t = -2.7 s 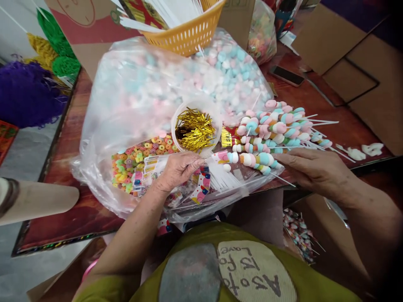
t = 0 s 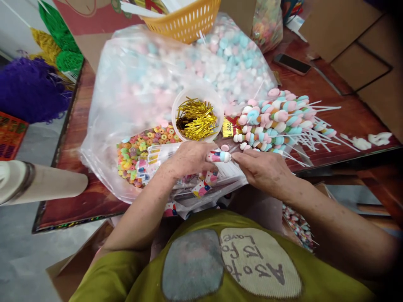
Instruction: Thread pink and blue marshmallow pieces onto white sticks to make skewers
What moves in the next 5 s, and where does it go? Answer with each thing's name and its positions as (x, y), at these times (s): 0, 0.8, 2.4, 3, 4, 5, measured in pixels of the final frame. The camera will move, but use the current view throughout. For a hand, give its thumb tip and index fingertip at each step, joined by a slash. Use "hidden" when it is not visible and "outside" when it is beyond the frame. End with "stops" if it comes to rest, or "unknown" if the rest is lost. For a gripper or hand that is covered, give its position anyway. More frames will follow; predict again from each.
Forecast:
pastel marshmallow skewer: (215, 156) (218, 149) (164, 128) (72, 193) (218, 192) (205, 188)
clear printed candy wrapper: (219, 156) (221, 149) (164, 126) (64, 188) (222, 186) (208, 183)
flat bundle of gold twist ties: (230, 128) (230, 128) hidden (156, 179) (156, 197) (156, 197)
left hand: (216, 166)/(217, 151) (228, 160)/(219, 152) (172, 118)/(176, 123) (73, 170)/(101, 169) (221, 189)/(222, 194) (218, 190)/(219, 200)
right hand: (240, 164)/(233, 162) (237, 152)/(237, 155) unknown

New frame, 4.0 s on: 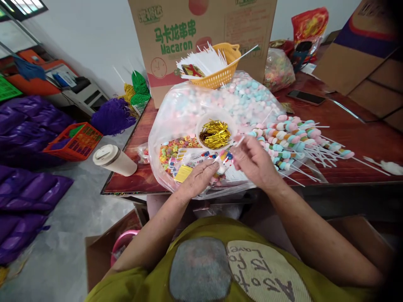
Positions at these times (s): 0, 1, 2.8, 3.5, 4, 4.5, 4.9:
pastel marshmallow skewer: (220, 166) (214, 172) (201, 171) (202, 170) (202, 170) (203, 161) (206, 169)
clear printed candy wrapper: (223, 163) (216, 169) (202, 168) (202, 168) (202, 168) (203, 160) (207, 167)
single gold twist tie: hidden hidden hidden (217, 126) (214, 159) (206, 153) (206, 157)
left hand: (222, 163)/(224, 173) (223, 174)/(223, 182) (204, 165)/(205, 170) (205, 163)/(206, 168) (204, 151)/(206, 153) (205, 143)/(205, 147) (213, 161)/(211, 163)
right hand: (232, 150)/(230, 144) (222, 164)/(228, 170) (216, 138)/(218, 138) (223, 127)/(220, 131) (220, 161)/(219, 166) (209, 153)/(207, 154) (213, 160)/(210, 161)

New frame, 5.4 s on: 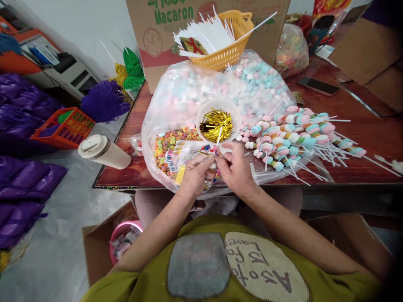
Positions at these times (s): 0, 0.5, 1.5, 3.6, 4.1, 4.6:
pastel marshmallow skewer: (211, 170) (207, 186) (206, 169) (169, 167) (273, 180) hidden
clear printed candy wrapper: (211, 168) (207, 184) (206, 168) (169, 169) (273, 182) hidden
single gold twist tie: (208, 154) (206, 164) (207, 156) hidden hidden hidden
left hand: (214, 157)/(212, 168) (214, 164)/(210, 161) (208, 155)/(201, 134) (183, 179)/(194, 181) (239, 209)/(236, 199) (215, 170)/(215, 157)
right hand: (218, 158)/(218, 152) (208, 164)/(210, 170) (206, 162)/(207, 165) (180, 183)/(186, 188) (261, 189)/(264, 186) (310, 202)/(306, 188)

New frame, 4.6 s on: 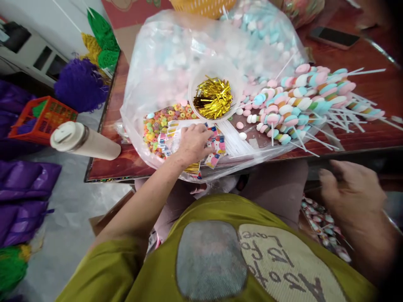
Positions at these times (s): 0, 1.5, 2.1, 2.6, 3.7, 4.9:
clear printed candy wrapper: (208, 134) (219, 112) (226, 120) (235, 125) (230, 129) (234, 131)
pastel marshmallow skewer: hidden hidden hidden (292, 104) (276, 128) (274, 131)
left hand: (216, 150)/(215, 135) (208, 113)/(208, 117) (221, 127)/(211, 140) (224, 130)/(222, 139) (217, 128)/(214, 131) (225, 127)/(212, 133)
right hand: (325, 174)/(322, 159) (222, 114)/(220, 108) (234, 116)/(241, 128) (283, 109)/(282, 122) (351, 124)/(326, 122) (327, 130)/(316, 127)

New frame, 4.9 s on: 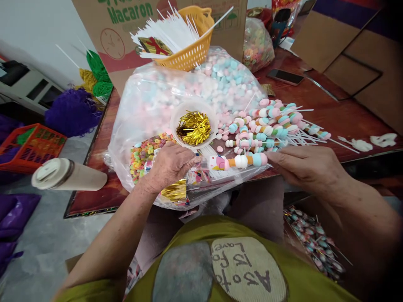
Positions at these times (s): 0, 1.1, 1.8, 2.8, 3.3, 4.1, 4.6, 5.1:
clear printed candy wrapper: (208, 162) (213, 152) (210, 154) (210, 154) (213, 165) (210, 157) (216, 157) (216, 161)
pastel marshmallow skewer: (240, 161) (280, 127) (252, 149) (252, 159) (249, 168) (250, 158) (252, 159) (249, 165)
left hand: (198, 160)/(190, 164) (197, 159)/(195, 166) (192, 161)/(195, 164) (197, 157)/(194, 168) (204, 162)/(196, 167) (198, 164)/(193, 167) (201, 164)/(199, 164) (203, 161)/(200, 163)
right hand: (276, 161)/(268, 158) (298, 151)/(292, 144) (284, 163)/(279, 153) (283, 169)/(281, 165) (282, 170)/(275, 166) (286, 169)/(274, 167) (289, 169)/(278, 165) (290, 167)/(277, 168)

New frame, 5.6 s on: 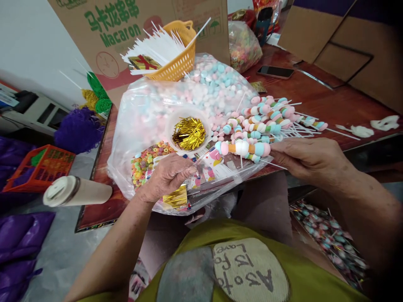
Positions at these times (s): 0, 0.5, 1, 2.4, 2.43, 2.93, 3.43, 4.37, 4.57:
clear printed candy wrapper: (208, 159) (206, 163) (214, 160) (200, 159) (200, 159) (209, 167) (212, 172) stops
pastel marshmallow skewer: (242, 148) (244, 162) (274, 117) (241, 154) (241, 156) (230, 162) (219, 169) (220, 173) (216, 171)
left hand: (194, 171)/(197, 174) (191, 166)/(190, 173) (197, 170)/(198, 178) (186, 167)/(191, 170) (186, 166)/(191, 170) (213, 181)/(209, 158) (225, 188)/(217, 178) (209, 183)/(208, 175) (206, 177)/(207, 168)
right hand: (273, 155)/(264, 152) (281, 166)/(270, 164) (281, 149)/(277, 147) (284, 162)/(271, 152) (285, 162)/(272, 153) (264, 161)/(253, 160) (247, 163)/(244, 168) (256, 173)/(256, 178) unknown

